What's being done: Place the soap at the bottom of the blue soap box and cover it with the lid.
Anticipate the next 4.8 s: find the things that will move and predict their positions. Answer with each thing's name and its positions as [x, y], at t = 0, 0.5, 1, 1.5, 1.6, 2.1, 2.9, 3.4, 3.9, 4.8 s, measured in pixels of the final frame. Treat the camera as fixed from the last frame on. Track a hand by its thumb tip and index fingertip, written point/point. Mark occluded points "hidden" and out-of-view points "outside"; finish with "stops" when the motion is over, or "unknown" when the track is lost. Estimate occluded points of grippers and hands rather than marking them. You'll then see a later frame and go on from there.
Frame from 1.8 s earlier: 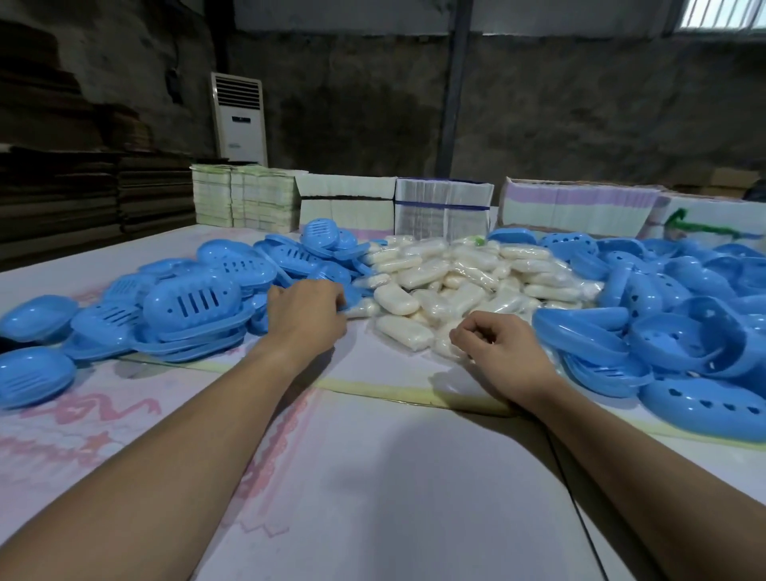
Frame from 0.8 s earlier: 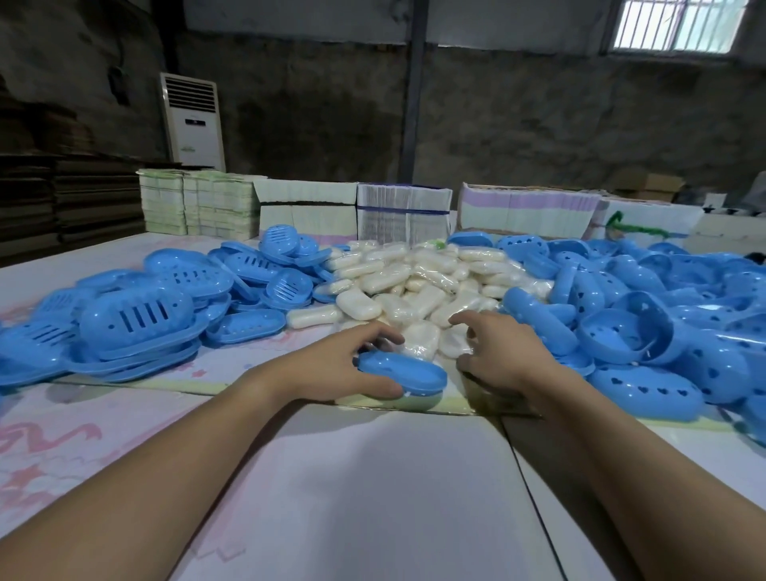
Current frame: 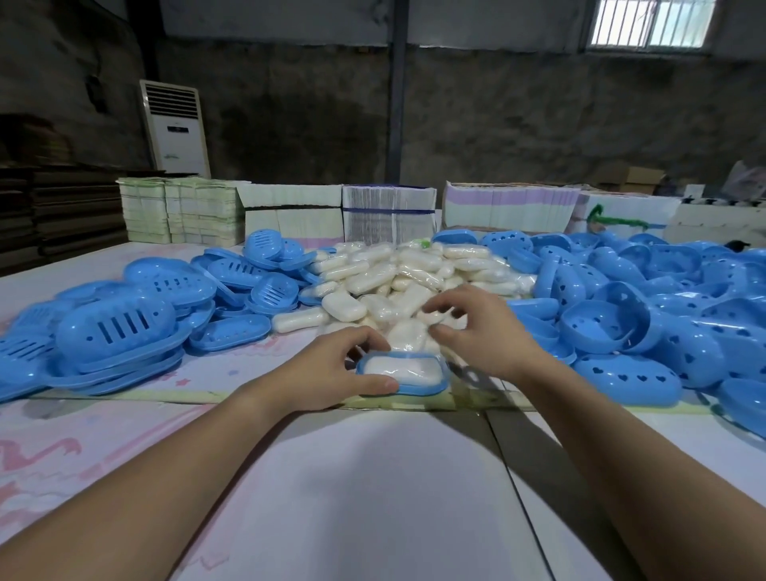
blue slotted soap box base: [405, 385] [405, 383] [406, 387] [406, 387] [406, 387] [400, 387] [405, 369] [381, 352] [388, 355] [753, 308]
blue soap box lid with heart holes: [537, 329] [467, 317] [407, 305] [402, 323] [400, 324] [397, 359] [403, 351] [396, 336] [390, 343] [764, 292]
left hand: [397, 383]/[390, 350] [399, 382]/[392, 353] [404, 349]/[382, 288] [410, 354]/[394, 296] [409, 360]/[396, 300] [400, 394]/[403, 335] [390, 357]/[395, 333] [395, 370]/[394, 332] [387, 361]/[388, 325] [383, 355]/[388, 316]
right hand: [429, 326]/[420, 308] [471, 328]/[449, 304] [420, 308]/[420, 262] [420, 324]/[412, 291] [422, 326]/[408, 291] [407, 384]/[390, 327] [426, 391]/[401, 337] [398, 349]/[406, 335] [406, 343]/[400, 329] [724, 309]/[742, 279]

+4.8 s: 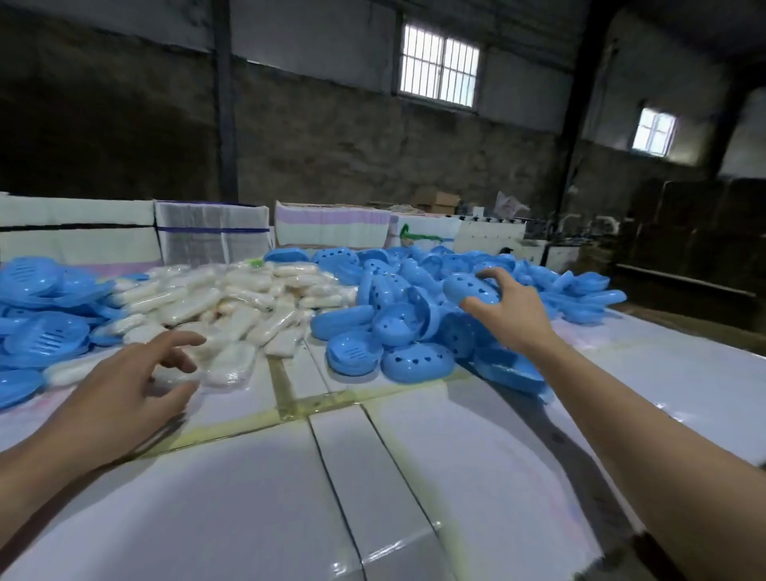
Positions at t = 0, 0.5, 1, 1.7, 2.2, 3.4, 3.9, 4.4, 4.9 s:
blue slotted soap box base: [469, 297] [582, 354] [599, 370] hidden hidden hidden hidden hidden hidden
blue soap box lid with heart holes: [470, 286] [585, 345] [601, 356] hidden hidden hidden hidden hidden hidden
blue slotted soap box base: [17, 388] [17, 388] [17, 388] [17, 388] outside [131, 413] [154, 407] [156, 405] [162, 415]
wrapped white soap bar: [231, 363] [231, 363] [231, 363] [231, 363] [231, 363] [253, 357] [256, 361] [274, 358] [218, 383]
right hand: [464, 299]/[473, 277] [570, 359]/[595, 344] [454, 299]/[457, 289] [200, 379]/[191, 377] [215, 378]/[200, 377] [247, 369]/[260, 337] [256, 376]/[265, 344] [275, 341]/[275, 338] [226, 363]/[227, 346]

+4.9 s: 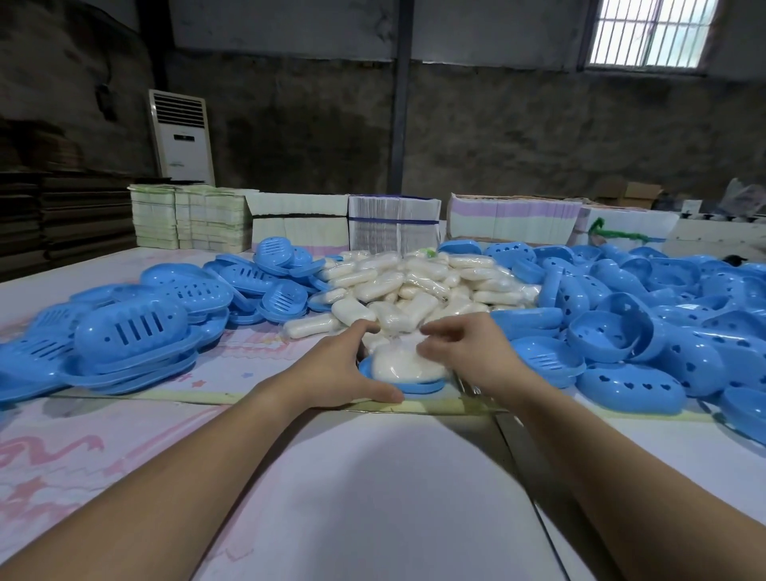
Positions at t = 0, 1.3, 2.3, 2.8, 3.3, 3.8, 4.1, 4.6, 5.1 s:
blue slotted soap box base: [407, 383] [410, 382] [411, 379] [411, 380] [408, 382] [406, 378] [403, 377] [394, 359] [388, 342]
blue soap box lid with heart holes: hidden hidden [503, 316] [464, 292] [408, 335] [423, 342] [415, 349] [409, 349] [405, 339]
blue slotted soap box base: [548, 358] hidden [492, 341] [454, 373] stops
blue slotted soap box base: hidden hidden [502, 365] [511, 360] [520, 355] stops
left hand: [404, 393]/[384, 325] [409, 394]/[384, 362] [409, 393]/[385, 360] [408, 394]/[384, 361] [405, 392]/[380, 311] [402, 384]/[382, 322] [400, 381]/[385, 318] [404, 364]/[385, 304] [390, 353]/[390, 306]
right hand: [418, 345]/[419, 328] [503, 355]/[486, 341] [518, 322]/[495, 301] [478, 299]/[460, 286] [453, 338]/[417, 311] [426, 347]/[436, 329] [421, 365]/[412, 332] [415, 374]/[404, 313] [401, 358]/[403, 296]

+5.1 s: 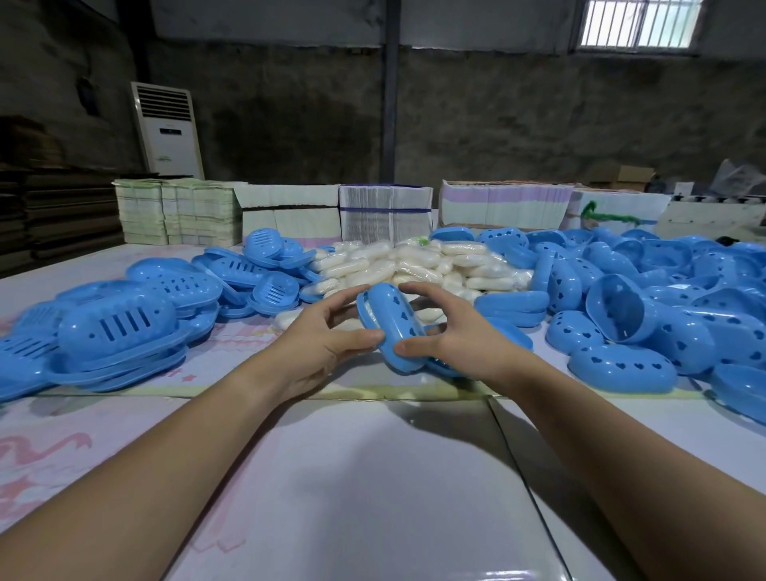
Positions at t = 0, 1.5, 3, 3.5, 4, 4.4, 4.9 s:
blue slotted soap box base: [377, 328] [388, 317] hidden hidden outside hidden hidden
blue soap box lid with heart holes: [396, 326] [397, 313] hidden hidden outside hidden hidden
left hand: [382, 340]/[381, 293] [392, 309]/[386, 270] unknown

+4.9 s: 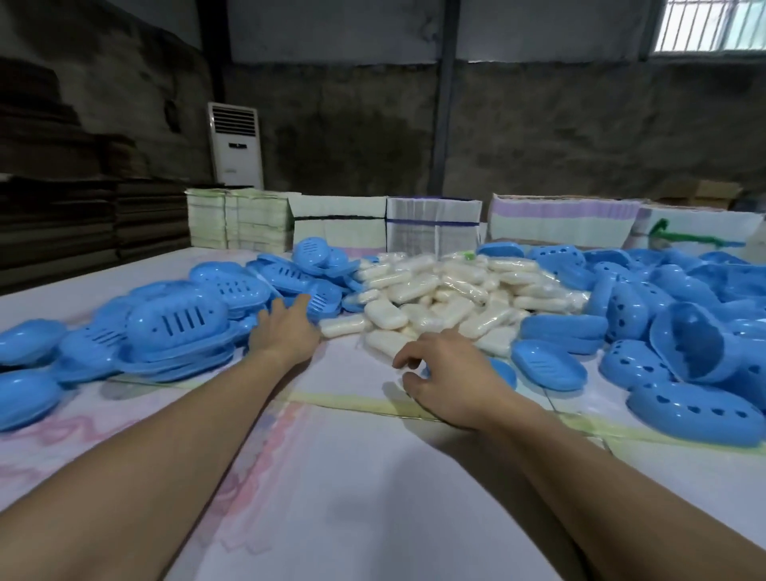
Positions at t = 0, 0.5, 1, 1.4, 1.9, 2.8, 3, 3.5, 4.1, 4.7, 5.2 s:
blue slotted soap box base: hidden hidden hidden hidden [305, 287] [397, 381] [398, 384] [401, 384] [407, 391] [403, 390] [438, 404]
wrapped white soap bar: [389, 344] [389, 344] [389, 344] [389, 344] [389, 344] [389, 344] [389, 344] [399, 345] [389, 375] [393, 380] [443, 386]
left hand: [310, 321]/[305, 296] [305, 320]/[308, 319] [315, 314]/[306, 325] [283, 301]/[281, 274] [294, 291]/[298, 273] [397, 403]/[399, 348] [394, 406]/[400, 346] [395, 403]/[400, 345] [397, 398]/[396, 337] [401, 397]/[399, 357] [436, 410]/[431, 362]
right hand: [403, 370]/[388, 358] [406, 372]/[393, 360] [405, 374]/[392, 366] [405, 373]/[392, 367] [415, 372]/[398, 359] [445, 369]/[449, 332] [456, 350]/[457, 323] [416, 319]/[421, 307] [420, 382]/[406, 352] [420, 373]/[415, 372] [584, 365]/[579, 353]

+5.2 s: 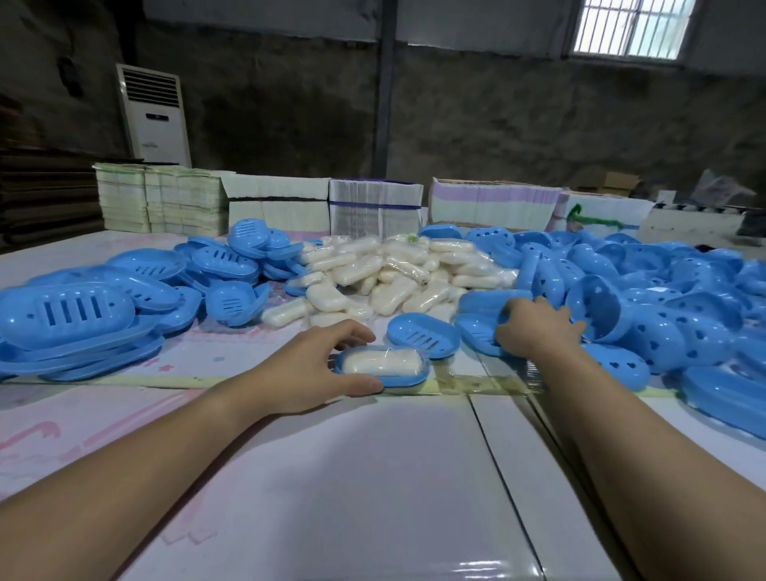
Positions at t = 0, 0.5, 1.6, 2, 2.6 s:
blue slotted soap box base: [383, 377] [385, 376] [412, 370] [399, 366] [387, 341]
left hand: [381, 383]/[375, 338] [378, 385]/[373, 340] [405, 384]/[392, 340] [398, 377]/[379, 322] [388, 336]/[372, 309]
right hand: [512, 333]/[508, 323] [511, 330]/[510, 319] [414, 354]/[390, 312] [409, 353]/[383, 313] [395, 342]/[389, 291]

